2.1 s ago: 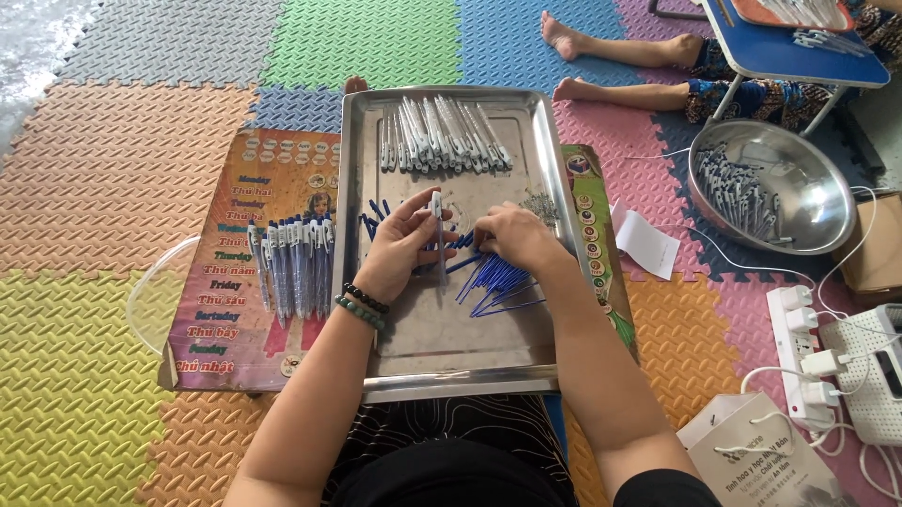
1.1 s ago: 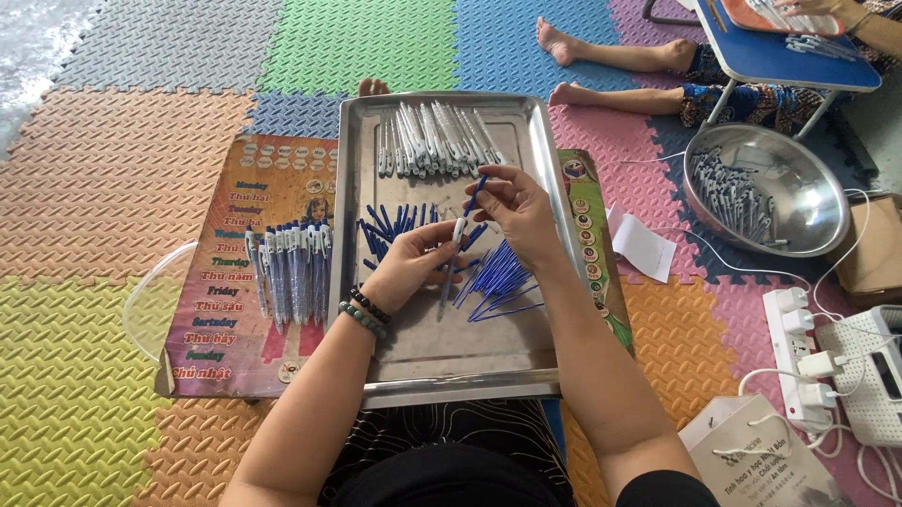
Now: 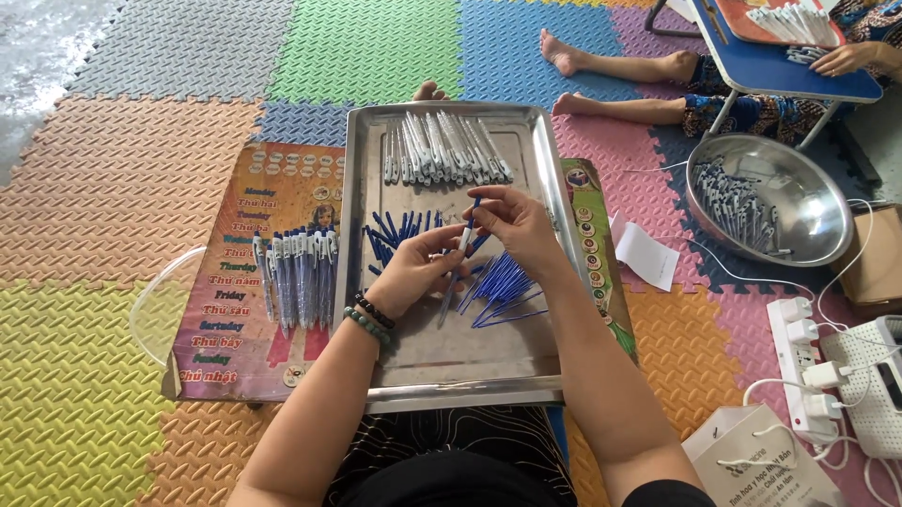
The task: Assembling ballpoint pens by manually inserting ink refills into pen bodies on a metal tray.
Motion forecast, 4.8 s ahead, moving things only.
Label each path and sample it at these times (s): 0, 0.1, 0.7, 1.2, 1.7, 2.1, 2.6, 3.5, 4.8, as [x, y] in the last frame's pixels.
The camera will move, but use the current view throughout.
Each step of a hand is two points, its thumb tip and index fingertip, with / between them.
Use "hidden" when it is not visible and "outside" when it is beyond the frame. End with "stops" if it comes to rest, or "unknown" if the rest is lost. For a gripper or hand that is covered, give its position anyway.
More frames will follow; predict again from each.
clear pen body with white clip: [454, 275] [455, 275] [454, 275] [449, 271] [447, 273] [444, 278] [445, 275] [434, 263] hidden
left hand: [460, 258]/[465, 229] [461, 256]/[465, 227] [458, 253]/[463, 232] [453, 249]/[460, 230] [452, 250]/[461, 233] [449, 252]/[457, 236] [447, 247]/[459, 231] [443, 237]/[434, 205] [397, 181]/[388, 166]
right hand: [473, 209]/[470, 191] [471, 212]/[469, 195] [469, 216]/[469, 203] [470, 212]/[463, 213] [465, 213]/[463, 222] [464, 218]/[465, 229] [465, 216]/[459, 219] [505, 231]/[508, 230] [504, 231]/[497, 212]

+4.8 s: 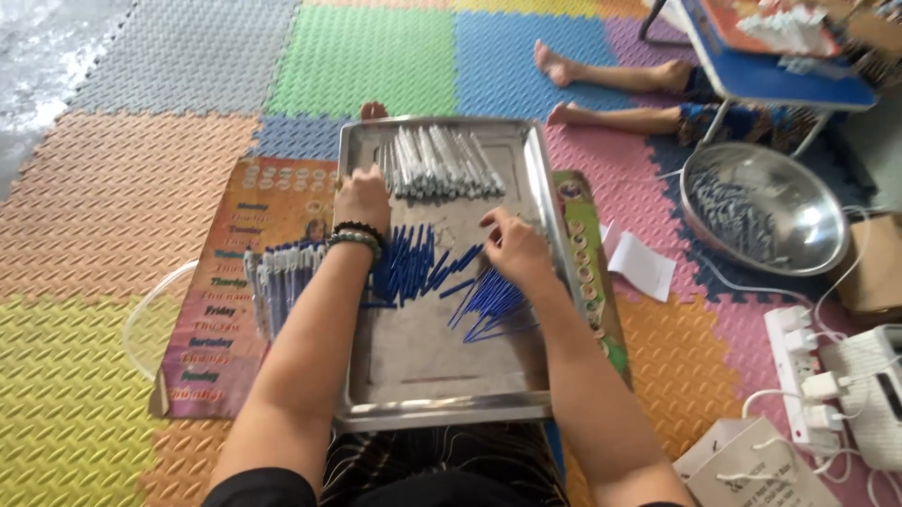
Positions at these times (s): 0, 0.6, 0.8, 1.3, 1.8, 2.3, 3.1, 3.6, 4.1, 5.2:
clear pen body with white clip: [379, 163] [360, 177] [351, 169] [438, 271] [440, 279] [438, 282] [427, 271] [447, 286] [447, 295] [428, 273]
thin blue ink refill: hidden hidden hidden hidden hidden hidden [469, 283] [485, 220] [480, 226] [431, 285]
left hand: [385, 196]/[376, 181] [358, 192]/[350, 187] [338, 160]/[335, 154] [450, 257]/[453, 238] [449, 257]/[452, 245] [442, 253]/[443, 241] [423, 249]/[423, 225] [453, 272]/[455, 247] [457, 278]/[460, 254] [428, 245]/[420, 213]
right hand: [490, 245]/[484, 227] [490, 241]/[484, 224] [491, 237]/[486, 219] [463, 220]/[473, 212] [449, 237]/[458, 229] [450, 238]/[450, 240] [472, 281]/[470, 273] [510, 187]/[519, 174] [500, 192]/[507, 181] [444, 285]/[448, 276]

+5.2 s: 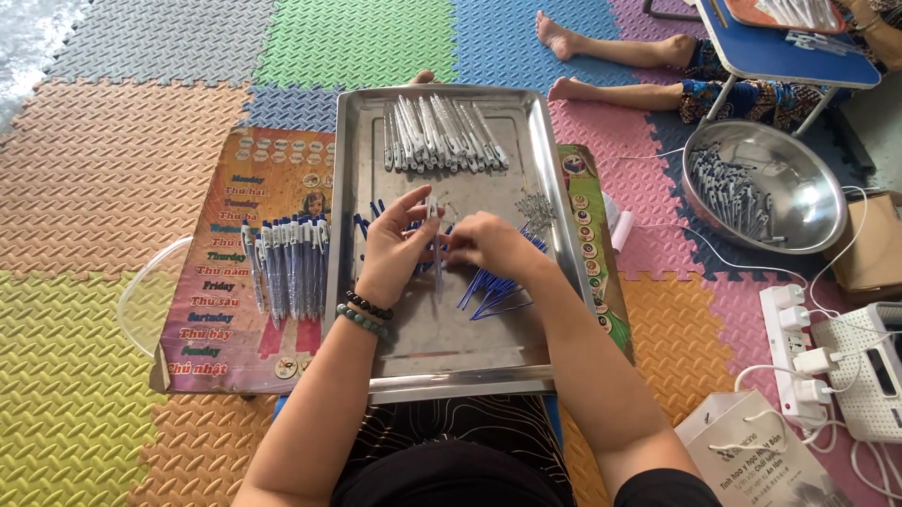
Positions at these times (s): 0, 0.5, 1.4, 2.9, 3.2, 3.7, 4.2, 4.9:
clear pen body with white clip: [435, 248] [455, 256] [451, 266] [438, 254] [440, 255] [426, 246] [319, 240] hidden
dark blue pen plunger: [455, 259] [479, 192] [476, 200] [460, 207] [463, 207] hidden hidden hidden
left hand: [435, 220]/[426, 188] [463, 244]/[459, 213] [464, 247]/[463, 217] [442, 228]/[448, 212] [445, 228]/[450, 213] [431, 220]/[430, 194] [326, 235]/[314, 208] [392, 175]/[393, 141]
right hand: [449, 262]/[453, 253] [480, 182]/[486, 166] [477, 187]/[484, 175] [464, 198]/[465, 206] [465, 200]/[469, 210] [470, 208]/[473, 203] [492, 270]/[487, 262] [516, 203]/[516, 191]

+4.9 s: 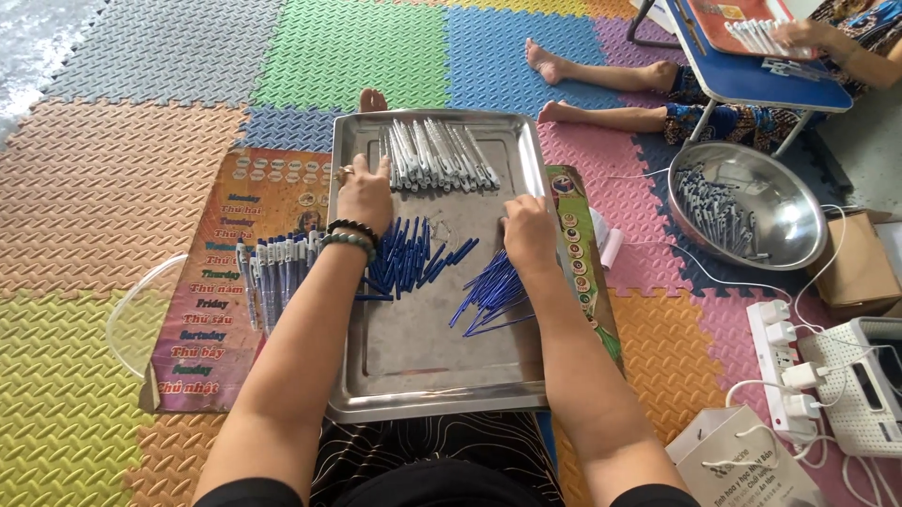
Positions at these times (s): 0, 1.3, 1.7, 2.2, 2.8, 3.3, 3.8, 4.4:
clear pen body with white clip: [383, 155] [364, 158] [359, 139] [442, 265] [431, 267] [425, 268] [428, 271] [441, 286]
thin blue ink refill: hidden hidden hidden hidden hidden hidden [473, 264] [498, 193]
left hand: [383, 194]/[385, 161] [366, 183]/[356, 177] [328, 120]/[326, 115] [445, 254]/[445, 229] [432, 247]/[434, 222] [423, 245]/[429, 222] [428, 249]/[434, 226] [444, 264]/[456, 244]
right hand: [505, 220]/[505, 209] [493, 214]/[495, 209] [495, 203]/[498, 200] [464, 207]/[470, 204] [456, 234]/[457, 230] [468, 218]/[463, 213] [487, 250]/[476, 253] [506, 181]/[527, 153]

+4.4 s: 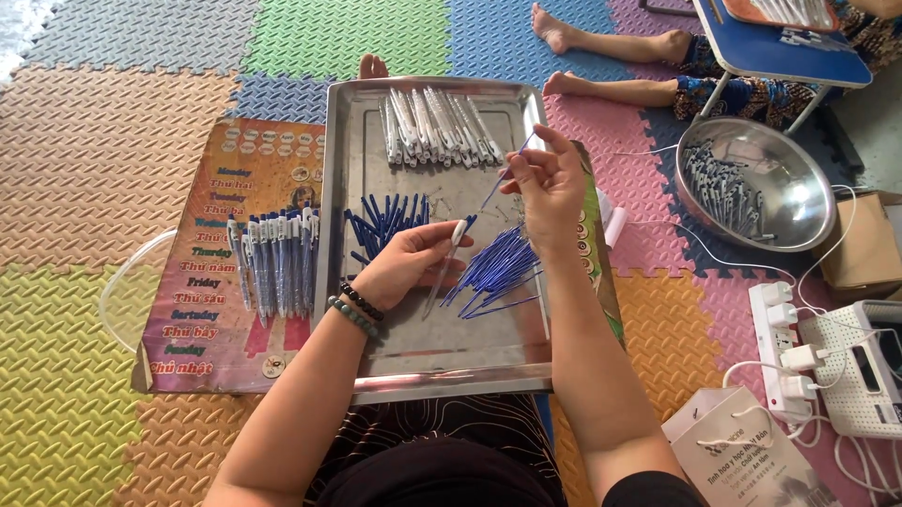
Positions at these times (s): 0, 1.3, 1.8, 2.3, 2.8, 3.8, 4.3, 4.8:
clear pen body with white clip: [445, 266] [431, 251] [445, 260] [445, 259] [446, 263] [443, 259] [440, 258] [291, 245]
thin blue ink refill: [506, 170] [430, 265] hidden hidden hidden hidden hidden hidden
dark blue pen plunger: [467, 225] [458, 234] [465, 193] [462, 196] [465, 200] [460, 208] [455, 206] hidden
left hand: [448, 244]/[460, 224] [430, 226]/[440, 203] [446, 242]/[453, 220] [445, 242]/[454, 219] [447, 245]/[459, 221] [443, 239]/[453, 216] [438, 239]/[450, 217] [297, 223]/[280, 191]
right hand: [515, 158]/[537, 129] [463, 236]/[464, 237] [467, 184]/[473, 166] [466, 191]/[465, 173] [464, 191]/[468, 179] [458, 199]/[460, 203] [458, 196]/[460, 193] [475, 246]/[475, 239]

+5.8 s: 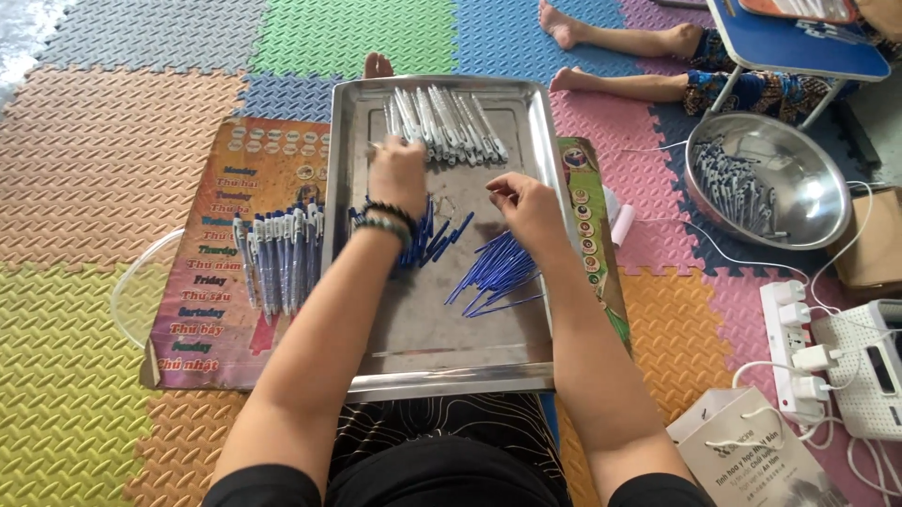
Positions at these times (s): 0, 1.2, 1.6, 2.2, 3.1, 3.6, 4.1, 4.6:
clear pen body with white clip: [390, 135] [446, 241] [443, 249] [424, 245] [446, 263] [432, 249] [429, 249] [441, 258]
thin blue ink refill: hidden hidden hidden [474, 262] [486, 196] [432, 257] [429, 262] [439, 267]
dark blue pen plunger: [459, 230] [459, 230] [459, 230] [459, 230] [459, 230] [459, 230] [458, 237] [470, 192]
left hand: [409, 168]/[417, 155] [452, 227]/[449, 207] [449, 231]/[447, 211] [427, 212]/[427, 199] [453, 248]/[457, 222] [438, 228]/[440, 205] [432, 226]/[432, 196] [450, 248]/[449, 213]
right hand: [491, 196]/[486, 191] [472, 185]/[476, 177] [456, 202]/[461, 195] [475, 244]/[475, 235] [509, 166]/[518, 151] [461, 197]/[453, 183] [461, 237]/[464, 232] [471, 187]/[480, 166]

